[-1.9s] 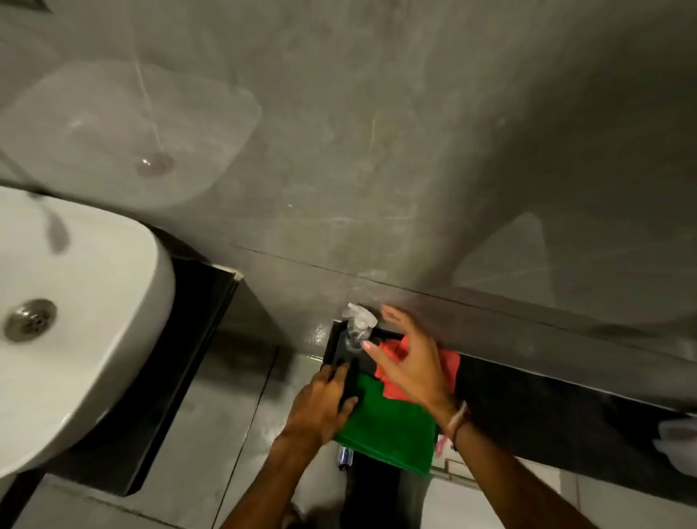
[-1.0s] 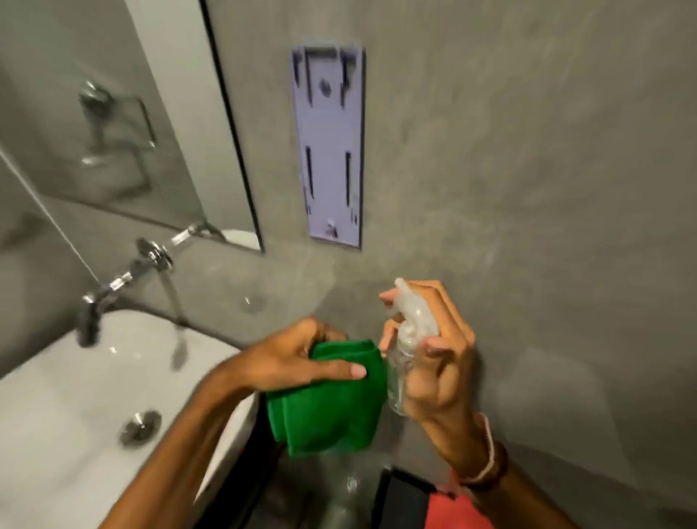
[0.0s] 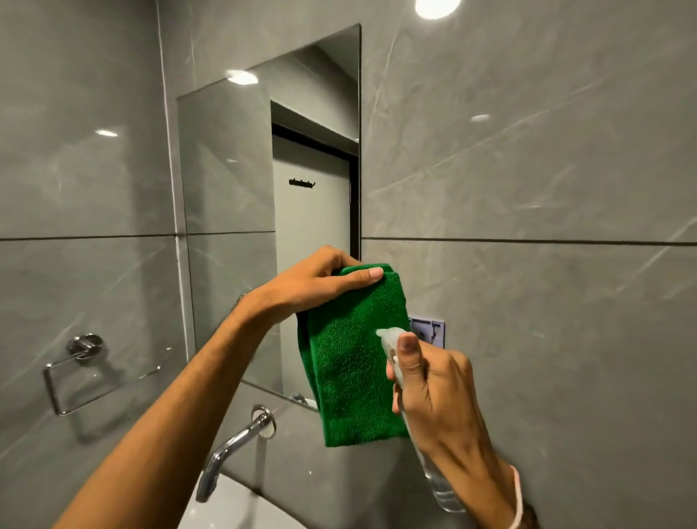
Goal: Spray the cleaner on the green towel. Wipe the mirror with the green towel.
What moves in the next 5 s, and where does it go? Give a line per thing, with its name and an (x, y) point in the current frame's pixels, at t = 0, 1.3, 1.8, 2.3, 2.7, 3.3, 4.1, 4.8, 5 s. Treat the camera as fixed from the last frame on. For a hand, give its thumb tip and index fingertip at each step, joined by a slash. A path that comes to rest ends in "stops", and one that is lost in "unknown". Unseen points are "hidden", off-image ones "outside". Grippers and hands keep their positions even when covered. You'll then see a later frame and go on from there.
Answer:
clear spray bottle: (416, 420) outside hidden hidden hidden hidden hidden hidden hidden
green towel: (353, 356) outside (365, 376) (326, 108) (265, 96) (220, 334) (281, 223) (329, 184) (385, 41)
left hand: (382, 270)/(367, 301) outside unknown
right hand: (411, 333)/(386, 362) outside (374, 304)/(359, 312) (365, 136)/(381, 109) (365, 137)/(371, 87) (358, 128)/(362, 78) (385, 152)/(399, 88) (417, 119)/(435, 58) (475, 15)/outside

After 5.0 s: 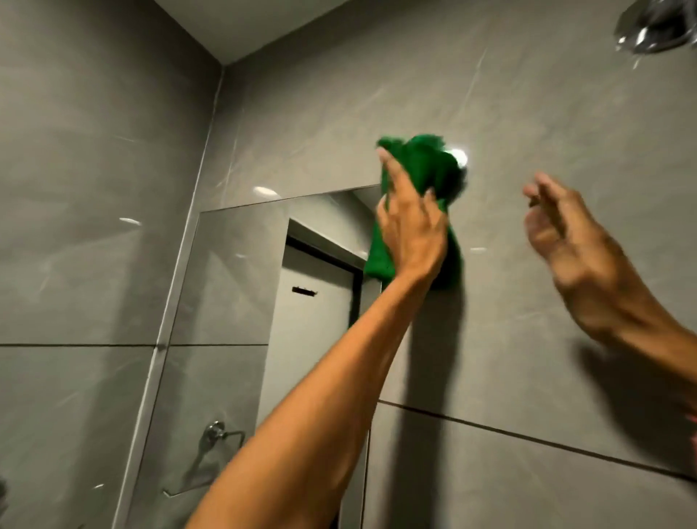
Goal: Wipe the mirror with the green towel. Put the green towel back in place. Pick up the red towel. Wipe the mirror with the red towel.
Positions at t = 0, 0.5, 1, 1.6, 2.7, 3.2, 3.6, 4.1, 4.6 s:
green towel: (419, 207) (652, 252) outside hidden hidden hidden hidden hidden hidden
red towel: hidden hidden hidden hidden hidden outside (423, 433) (362, 225) (220, 245)
left hand: (428, 194)/(378, 152) (631, 257)/(542, 165) outside unknown
right hand: (526, 209)/(529, 173) (685, 198)/(691, 168) outside unknown

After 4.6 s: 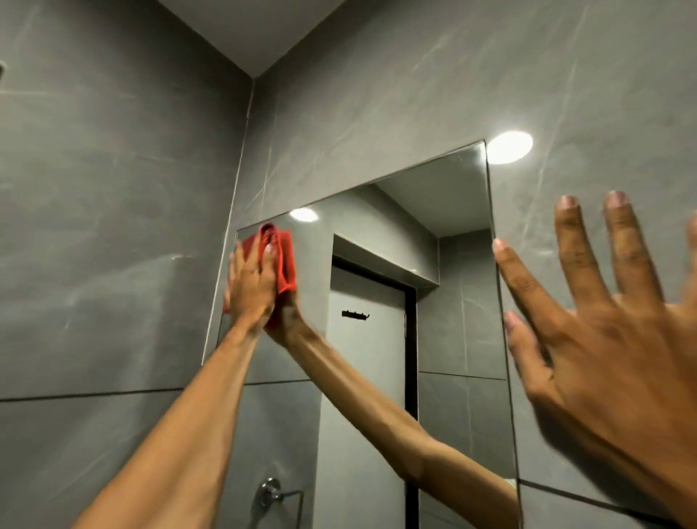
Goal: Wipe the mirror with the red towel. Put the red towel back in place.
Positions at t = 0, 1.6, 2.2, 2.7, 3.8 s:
red towel: (261, 267) outside (443, 209) outside hidden
left hand: (269, 248)/(255, 238) outside (485, 208)/(417, 159) outside unknown
right hand: (509, 324)/(511, 236) (511, 382)/(508, 282) (631, 291)/(600, 206) outside unknown

